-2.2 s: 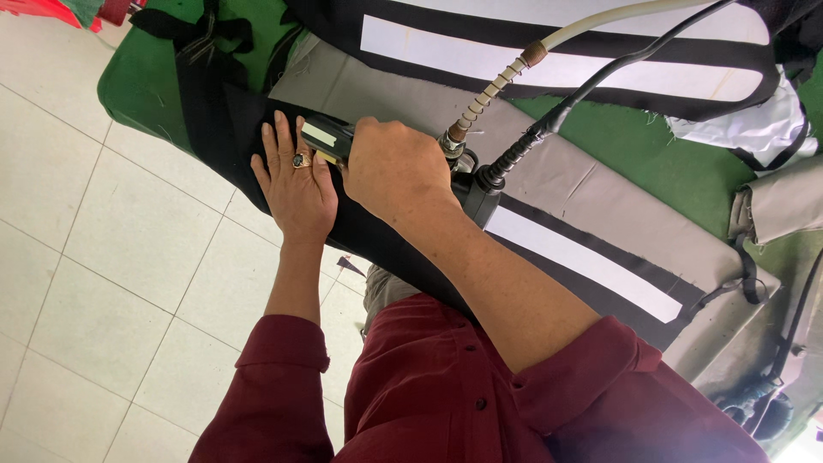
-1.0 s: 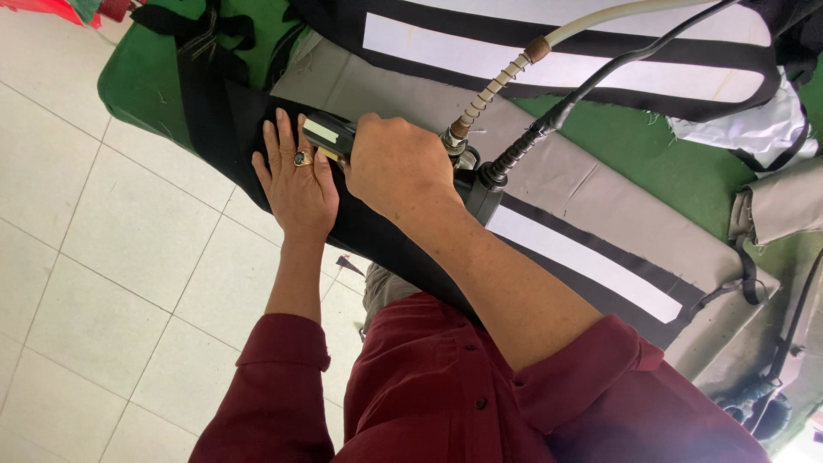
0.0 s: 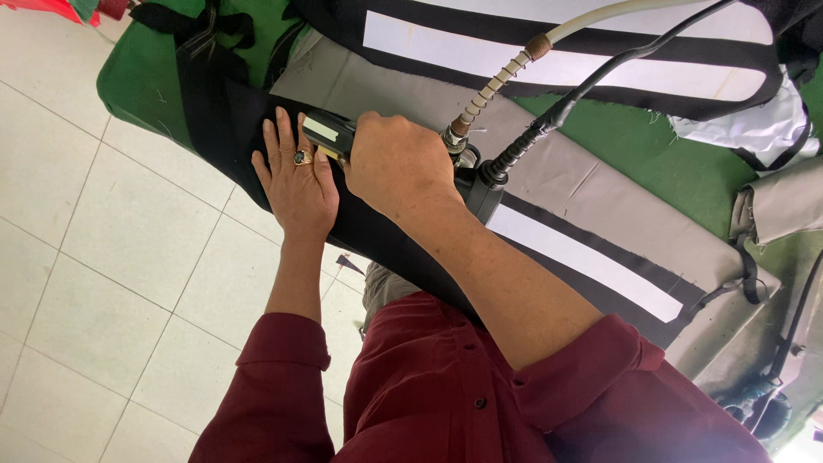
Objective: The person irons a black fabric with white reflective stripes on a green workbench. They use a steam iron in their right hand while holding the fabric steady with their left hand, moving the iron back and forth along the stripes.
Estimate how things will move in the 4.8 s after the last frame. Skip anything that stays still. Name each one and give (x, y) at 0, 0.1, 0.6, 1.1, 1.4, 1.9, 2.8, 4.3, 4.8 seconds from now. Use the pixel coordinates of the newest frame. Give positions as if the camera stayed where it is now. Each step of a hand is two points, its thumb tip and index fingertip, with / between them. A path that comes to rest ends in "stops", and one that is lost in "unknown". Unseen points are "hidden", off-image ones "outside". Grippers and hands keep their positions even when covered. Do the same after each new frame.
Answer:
black steam iron with hose: (401, 165) (402, 165) (401, 165) (405, 168) (510, 228) (527, 245) (394, 207) stops
left hand: (320, 151)/(301, 113) (321, 151)/(302, 114) (320, 151)/(302, 113) (320, 150)/(310, 119) (321, 150)/(304, 116) (326, 151)/(305, 118) (292, 147)/(293, 106) stops
right hand: (375, 142)/(376, 153) (373, 135)/(374, 147) (376, 143)/(377, 153) (389, 154)/(386, 163) (477, 219)/(486, 208) (487, 240)/(502, 214) (349, 201)/(370, 186) (356, 190)/(367, 184) (351, 191)/(367, 184)

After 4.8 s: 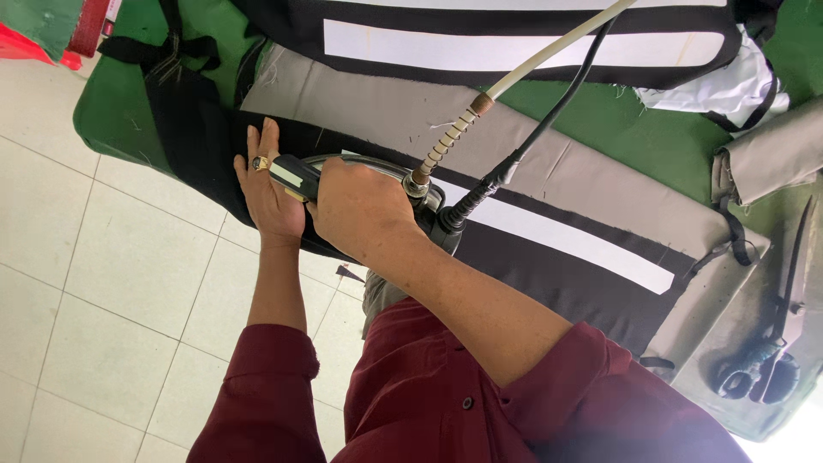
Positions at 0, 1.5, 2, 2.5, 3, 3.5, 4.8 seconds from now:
black steam iron with hose: (368, 202) (368, 201) (367, 202) (368, 202) (368, 203) (369, 197) (500, 214)
right hand: (324, 195)/(340, 187) (325, 195)/(339, 191) (326, 193)/(340, 189) (323, 194)/(339, 183) (325, 195)/(340, 187) (337, 187)/(345, 190) (462, 208)/(475, 190)

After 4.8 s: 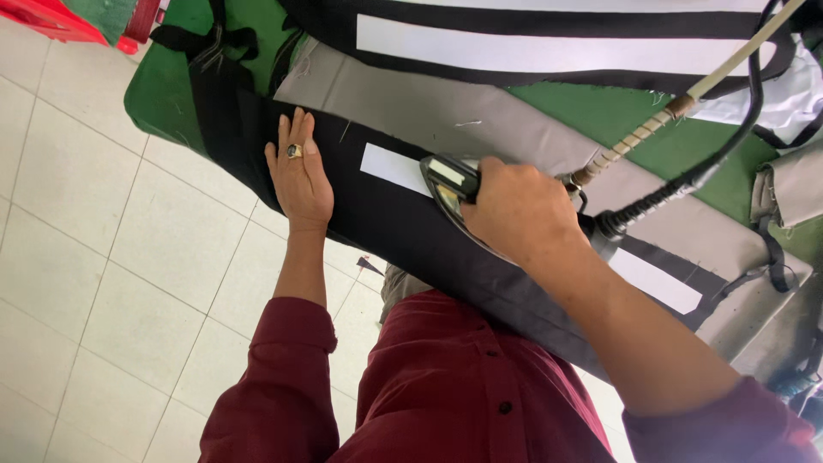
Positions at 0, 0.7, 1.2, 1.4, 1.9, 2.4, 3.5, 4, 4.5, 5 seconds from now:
black steam iron with hose: (517, 215) (455, 175) stops
right hand: (478, 206)/(494, 190) (436, 160)/(433, 162) (434, 157)/(432, 159) (433, 160)/(431, 155) (432, 160)/(429, 155) (432, 155)/(428, 156) (430, 154)/(429, 158) (431, 156)/(428, 156) (420, 153)/(427, 153) (427, 152)/(427, 157)

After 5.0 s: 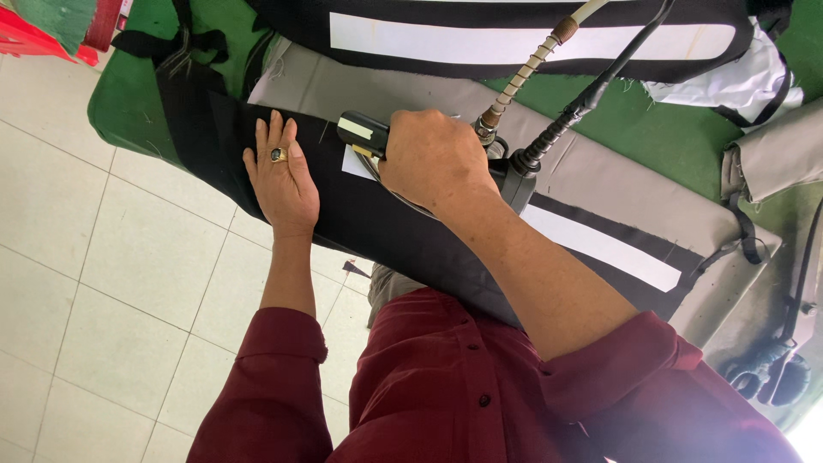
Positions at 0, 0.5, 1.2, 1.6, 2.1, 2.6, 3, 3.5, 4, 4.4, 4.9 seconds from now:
black steam iron with hose: (437, 162) (438, 162) (436, 162) (437, 161) (437, 160) (421, 159) (358, 183) (358, 185) (367, 188) (573, 245) (623, 259)
left hand: (295, 148)/(293, 119) (295, 147)/(292, 119) (295, 148)/(292, 120) (296, 148)/(292, 120) (295, 148)/(292, 120) (293, 148)/(290, 120) (261, 159)/(252, 118) (280, 162)/(275, 118) (287, 151)/(273, 130) (365, 167)/(330, 134) (466, 212)/(445, 172)
right hand: (408, 146)/(408, 151) (410, 146)/(409, 150) (411, 146)/(408, 149) (409, 147)/(407, 149) (407, 146)/(407, 149) (396, 140)/(404, 140) (327, 174)/(340, 175) (330, 163)/(338, 174) (340, 179)/(345, 196) (545, 232)/(547, 232) (594, 256)/(586, 243)

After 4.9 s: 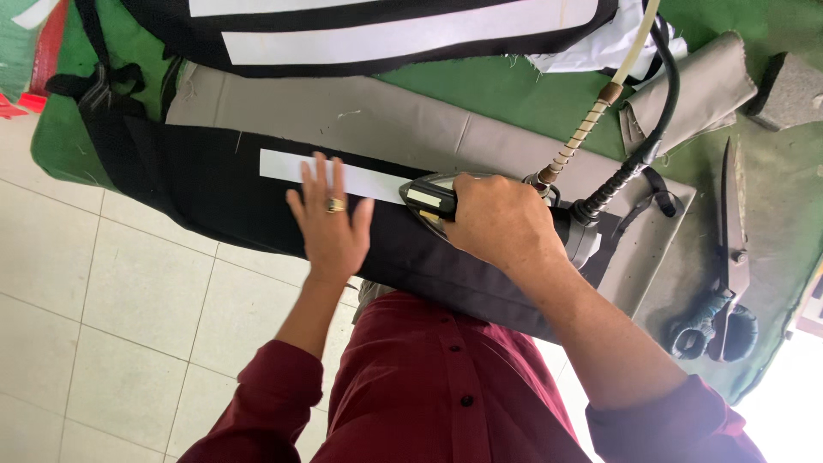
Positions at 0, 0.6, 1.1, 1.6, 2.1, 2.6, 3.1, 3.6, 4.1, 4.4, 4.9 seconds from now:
left hand: (370, 197)/(338, 160) (380, 214)/(350, 180) (392, 208)/(362, 170) stops

